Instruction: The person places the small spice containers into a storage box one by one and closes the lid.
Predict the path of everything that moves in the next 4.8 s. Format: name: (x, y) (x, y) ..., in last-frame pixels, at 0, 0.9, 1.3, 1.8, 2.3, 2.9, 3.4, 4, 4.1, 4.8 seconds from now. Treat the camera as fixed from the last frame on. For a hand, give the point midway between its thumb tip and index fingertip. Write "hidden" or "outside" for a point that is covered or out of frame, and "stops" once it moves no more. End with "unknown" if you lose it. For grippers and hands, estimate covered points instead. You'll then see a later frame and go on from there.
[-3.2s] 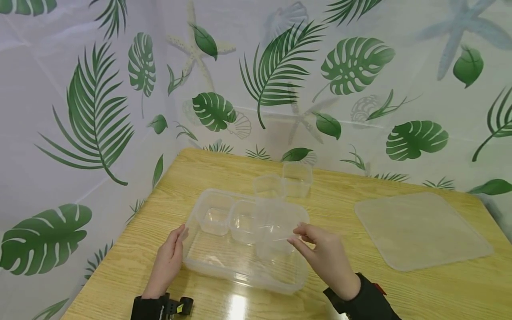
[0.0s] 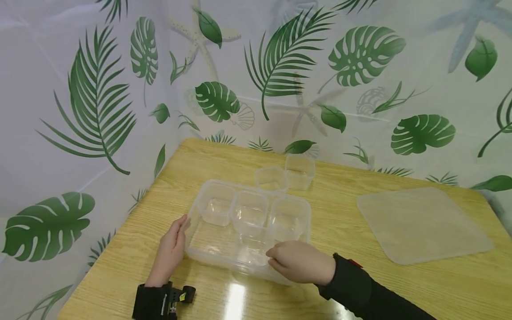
small clear plastic container: (254, 245) (217, 236) (210, 233) stops
right hand: (276, 255) (248, 242) (241, 240) (237, 240) (247, 224) (281, 185) (288, 180) (288, 184) (288, 185) (286, 180)

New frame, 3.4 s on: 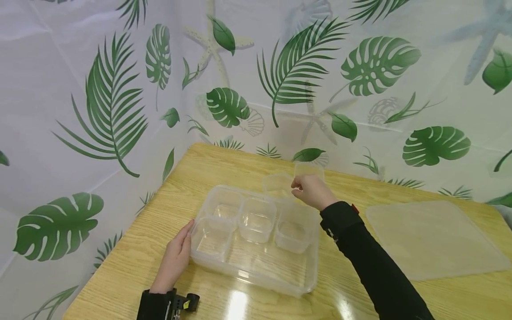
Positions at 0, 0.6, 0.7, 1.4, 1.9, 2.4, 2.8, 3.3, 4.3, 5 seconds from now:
small clear plastic container: (278, 188) (280, 188) (280, 188) (279, 183) (286, 173) (282, 198) (271, 225) (265, 243) (261, 252) (257, 254)
right hand: (297, 187) (296, 192) (296, 192) (294, 188) (300, 184) (299, 211) (290, 234) (285, 248) (280, 260) (275, 262)

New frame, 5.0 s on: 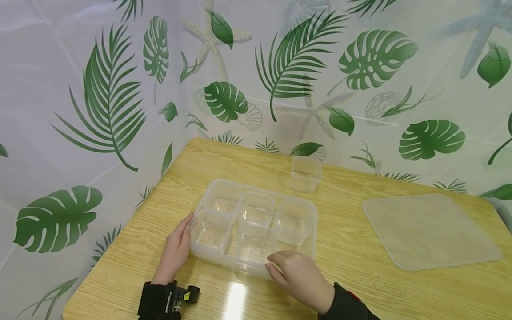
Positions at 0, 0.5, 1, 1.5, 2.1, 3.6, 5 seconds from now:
small clear plastic container: (306, 173) (306, 173) (306, 173) (306, 173) (306, 173) (310, 179) (296, 246)
right hand: (273, 254) (266, 254) (266, 254) (296, 218) (314, 182) (320, 184) (315, 248)

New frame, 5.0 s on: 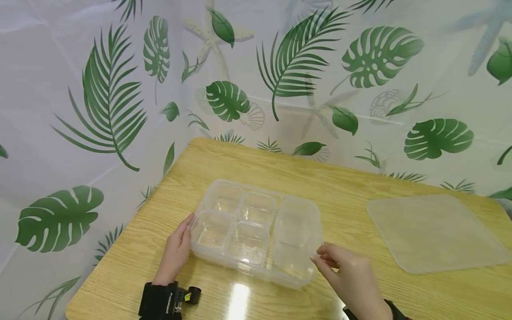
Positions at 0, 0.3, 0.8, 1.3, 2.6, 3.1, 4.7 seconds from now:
small clear plastic container: (297, 248) (290, 254) stops
translucent rectangular box lid: (438, 232) (438, 232) (438, 232) (438, 232) (438, 232) (438, 232) (425, 205)
right hand: (317, 249) (313, 254) (308, 260) (305, 265) (337, 238) (370, 233) (398, 219)

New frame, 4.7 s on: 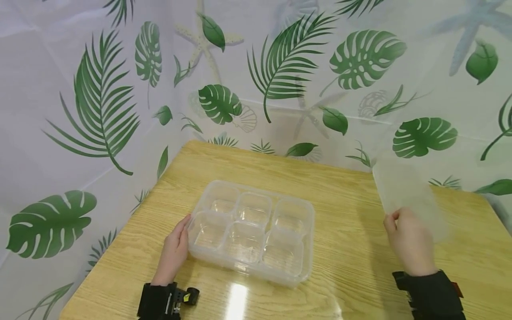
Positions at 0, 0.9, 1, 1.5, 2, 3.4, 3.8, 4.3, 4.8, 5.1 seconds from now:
translucent rectangular box lid: (410, 200) (419, 203) (411, 202) (351, 202) (289, 221) (254, 224) (250, 228) stops
right hand: (387, 215) (437, 217) (434, 220) (398, 231) (354, 237) (317, 236) (313, 239) (313, 241) (314, 239) (317, 231)

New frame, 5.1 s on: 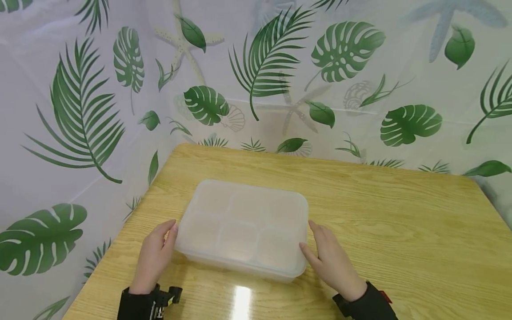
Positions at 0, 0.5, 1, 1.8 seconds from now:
left hand: (192, 217) (210, 189) (216, 190) unknown
right hand: (308, 225) (305, 211) unknown

